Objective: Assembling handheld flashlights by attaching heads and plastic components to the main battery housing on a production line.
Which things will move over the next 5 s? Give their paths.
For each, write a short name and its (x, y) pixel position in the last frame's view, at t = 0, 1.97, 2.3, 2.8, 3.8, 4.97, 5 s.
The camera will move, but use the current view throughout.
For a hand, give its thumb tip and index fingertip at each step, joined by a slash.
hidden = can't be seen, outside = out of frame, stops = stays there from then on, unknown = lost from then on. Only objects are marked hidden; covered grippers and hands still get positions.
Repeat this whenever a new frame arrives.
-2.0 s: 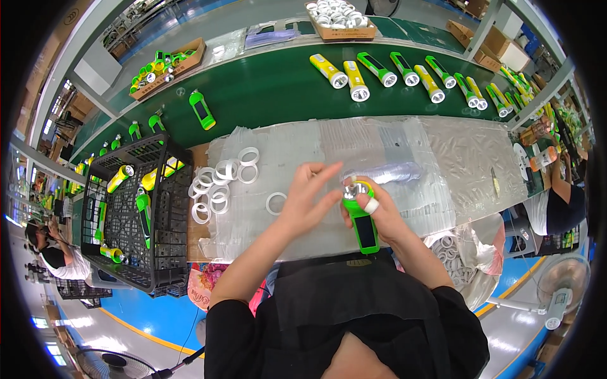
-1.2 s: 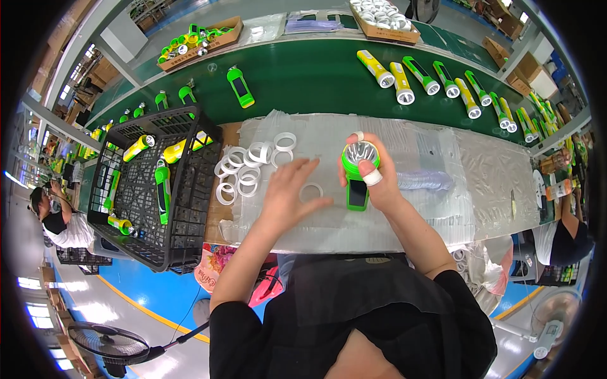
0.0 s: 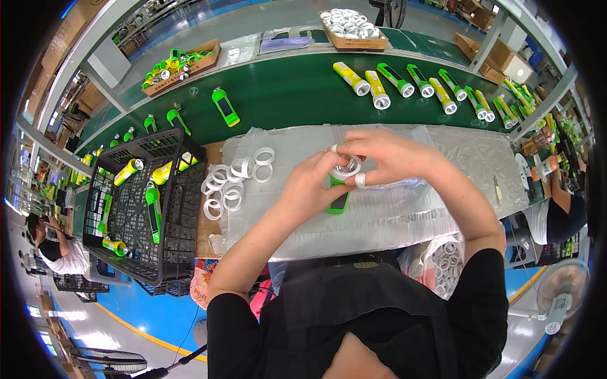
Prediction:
green and yellow flashlight: (340, 188) (344, 79) stops
green and yellow flashlight: (225, 107) (326, 142) (343, 224) (369, 218) (318, 196) (323, 177) (324, 177)
white plastic ring: (346, 165) (355, 88) stops
white plastic ring: (265, 156) (265, 156) (265, 156) (265, 156) (265, 156) (323, 154) (326, 153)
left hand: (351, 188)/(345, 162) (328, 176)/(330, 157) (331, 172)/(344, 166) (357, 189)/(359, 164) (315, 179)/(326, 162) (324, 179)/(322, 154) (328, 179)/(325, 154)
right hand: (353, 182)/(344, 158) (337, 118)/(331, 120) (331, 227)/(320, 214) (367, 189)/(357, 181) (317, 179)/(307, 168) (334, 160)/(327, 132) (333, 165)/(327, 134)

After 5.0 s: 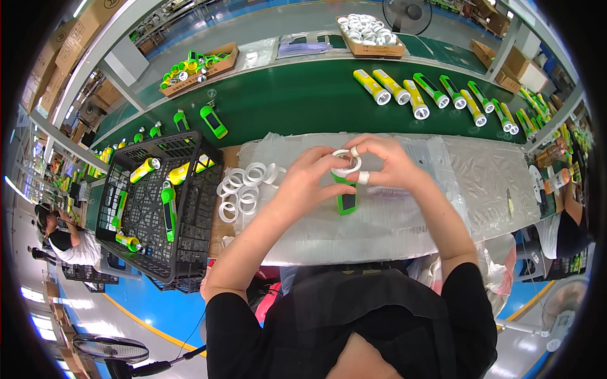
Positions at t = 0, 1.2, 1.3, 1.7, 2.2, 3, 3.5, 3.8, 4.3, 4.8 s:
green and yellow flashlight: (345, 189) (349, 194) (349, 194) (347, 192) (350, 193) (315, 136) (353, 89) (364, 93) stops
green and yellow flashlight: (169, 210) (169, 210) (169, 210) (169, 210) (169, 210) (169, 210) (172, 213) (156, 185) (231, 191) (346, 228)
white plastic ring: (346, 162) (359, 165) (359, 162) (356, 161) (363, 162) (341, 119) (364, 109) (378, 104) stops
left hand: (347, 188)/(345, 163) (360, 181)/(356, 163) (361, 179)/(358, 163) (358, 179)/(355, 161) (362, 181)/(360, 162) (314, 152)/(310, 123) (182, 213)/(168, 211) (166, 180)/(151, 175) (249, 196)/(219, 170) (330, 154)/(358, 158)
right hand: (353, 174)/(348, 143) (359, 188)/(358, 156) (354, 176)/(367, 149) (363, 172)/(377, 152) (354, 177)/(367, 152) (335, 109)/(329, 109) (359, 96)/(365, 83) (300, 152)/(297, 150) (245, 181)/(236, 168) (335, 229)/(330, 207)

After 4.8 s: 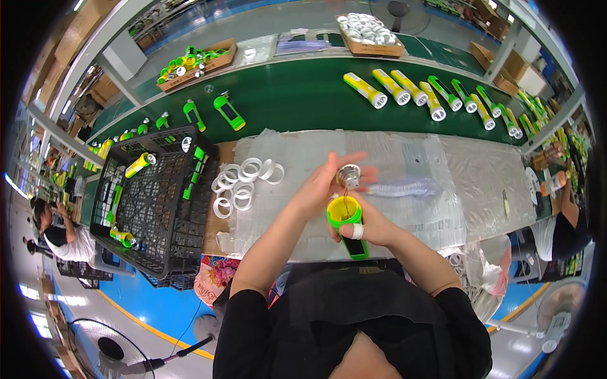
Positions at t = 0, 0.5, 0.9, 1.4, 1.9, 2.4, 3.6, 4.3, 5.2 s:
green and yellow flashlight: (350, 227) (371, 240) (399, 230) (366, 229) (329, 188) (329, 179) (340, 190) (337, 192) (333, 190)
white plastic ring: (267, 170) (267, 170) (267, 170) (267, 170) (266, 164) (266, 158) (347, 162) (347, 162) (341, 161)
left hand: (334, 149)/(362, 155) (380, 232)/(391, 199) (368, 197)/(369, 171) (351, 210)/(364, 189) (301, 175)/(294, 145) (271, 168)/(271, 154) (351, 180)/(345, 162) (351, 179)/(346, 161) (345, 182)/(343, 155)
right hand: (338, 228)/(332, 205) (361, 214)/(358, 193) (413, 198)/(398, 189) (357, 207)/(347, 196) (327, 176)/(321, 162) (323, 166)/(320, 153) (351, 176)/(354, 153) (341, 179)/(354, 147) (339, 172)/(350, 153)

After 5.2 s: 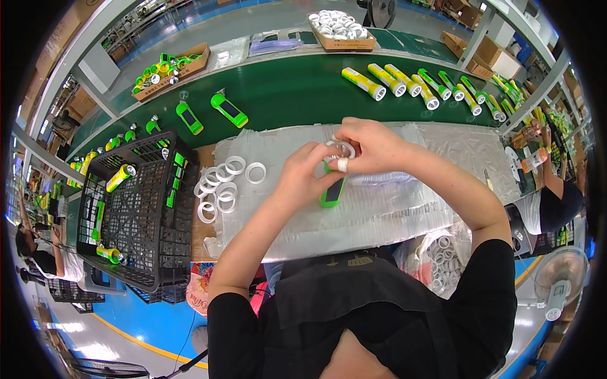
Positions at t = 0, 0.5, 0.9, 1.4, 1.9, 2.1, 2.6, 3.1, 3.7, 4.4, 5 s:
green and yellow flashlight: (333, 184) (324, 137) (338, 79) (355, 84) stops
green and yellow flashlight: (229, 110) (229, 110) (231, 101) (327, 133) (350, 216) (349, 217) (388, 199) (382, 192) (321, 199) (306, 171) (315, 175)
white plastic ring: (340, 153) (338, 118) (356, 87) (366, 94) stops
white plastic ring: (255, 172) (255, 172) (255, 172) (255, 172) (255, 172) (255, 172) (255, 172) (255, 172) (255, 172) (275, 149) (309, 164)
left hand: (341, 176)/(339, 149) (325, 152)/(319, 124) (260, 113)/(240, 97) (328, 181)/(329, 158) (322, 168)/(336, 171) (330, 190)/(342, 189) (350, 188)/(347, 163) (347, 188)/(348, 162) (313, 194)/(323, 175) (282, 165)/(273, 148) (316, 187)/(313, 164)
right hand: (336, 166)/(344, 146) (334, 120)/(339, 119) (352, 87)/(363, 82) (335, 112)/(324, 120) (340, 203)/(325, 199) (330, 200)/(318, 191) (392, 176)/(376, 171) (385, 171)/(370, 166) (313, 194)/(304, 182) (301, 169)/(297, 156) (323, 172)/(317, 141)

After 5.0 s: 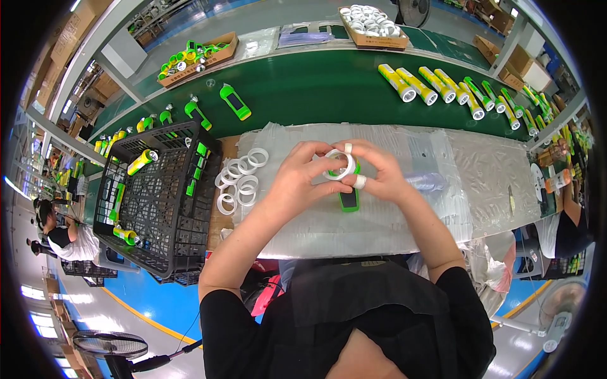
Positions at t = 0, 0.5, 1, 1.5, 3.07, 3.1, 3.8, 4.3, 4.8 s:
green and yellow flashlight: (346, 185) (355, 190) (354, 191) (353, 193) (328, 188) (328, 192) (368, 77) (379, 81) (379, 81)
green and yellow flashlight: (197, 168) (197, 168) (197, 168) (197, 168) (197, 168) (197, 168) (194, 172) (163, 147) (355, 204)
white plastic ring: (339, 165) (360, 164) (360, 156) (360, 161) (359, 146) (358, 148) (377, 112) (387, 93) (387, 93)
left hand: (343, 189)/(343, 164) (364, 187)/(359, 162) (365, 176)/(359, 156) (366, 176)/(359, 157) (338, 196)/(352, 164) (332, 199)/(357, 179) (196, 178)/(189, 166) (173, 165)/(163, 147) (330, 168)/(328, 149)
right hand: (352, 174)/(349, 141) (375, 177)/(363, 158) (359, 169)/(379, 143) (367, 195)/(362, 155) (353, 146)/(353, 142) (353, 145)/(348, 142) (378, 84)/(390, 77) (304, 144)/(294, 138) (350, 192)/(347, 180)

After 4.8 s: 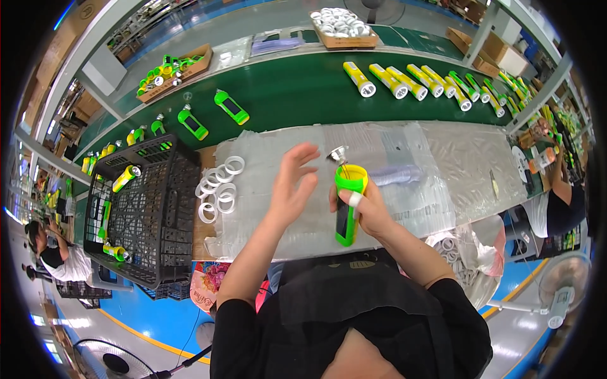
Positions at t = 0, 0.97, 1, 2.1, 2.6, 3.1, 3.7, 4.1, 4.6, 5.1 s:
green and yellow flashlight: (348, 203) (381, 220) (381, 221) (305, 207) (303, 204) (299, 187) (304, 191) (305, 189) (309, 161) (309, 163)
white plastic ring: (234, 165) (234, 165) (234, 165) (234, 165) (234, 165) (234, 165) (234, 165) (234, 165) (246, 154) (264, 137)
left hand: (319, 167)/(316, 148) (355, 186)/(353, 160) (354, 187)/(354, 162) (287, 185)/(297, 170) (288, 185)/(295, 170) (302, 175)/(304, 151) (304, 174)/(307, 152) (307, 174)/(310, 154) (275, 152)/(259, 131) (274, 153)/(262, 141)
right hand: (342, 190)/(337, 178) (390, 187)/(377, 178) (390, 187)/(377, 179) (289, 182)/(278, 181) (284, 186)/(275, 180) (292, 197)/(284, 174) (296, 194)/(284, 170) (300, 192)/(285, 171) (301, 152)/(299, 137) (299, 156)/(297, 141)

